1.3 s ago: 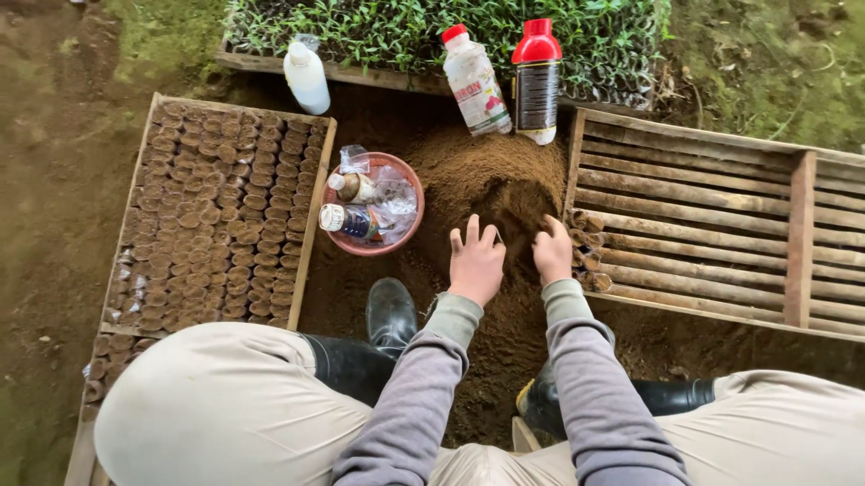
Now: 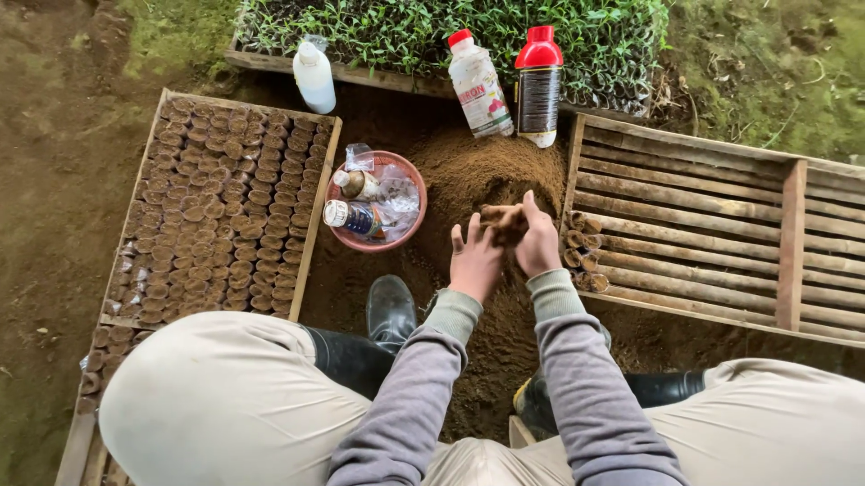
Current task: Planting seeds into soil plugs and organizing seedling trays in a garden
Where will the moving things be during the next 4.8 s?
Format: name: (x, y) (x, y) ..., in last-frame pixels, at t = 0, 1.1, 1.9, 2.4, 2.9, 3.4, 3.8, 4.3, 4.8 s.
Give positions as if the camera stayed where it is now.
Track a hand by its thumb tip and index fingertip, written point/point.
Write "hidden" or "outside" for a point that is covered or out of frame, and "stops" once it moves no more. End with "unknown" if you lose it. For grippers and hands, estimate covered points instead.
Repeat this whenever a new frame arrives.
left hand: (496, 262)/(503, 246) (494, 270)/(493, 253) (486, 263)/(488, 259) (496, 268)/(497, 256) (503, 261)/(508, 256) (510, 257)/(515, 246) (516, 267)/(520, 248) (533, 262)/(489, 210) (521, 230)/(506, 219)
right hand: (533, 187)/(503, 228) (546, 211)/(519, 223) (543, 194)/(515, 221) (514, 227)/(508, 224) (515, 240)/(511, 236) (523, 241)/(519, 235) (521, 241)/(518, 233) (518, 238)/(513, 235) (500, 245)/(501, 235)

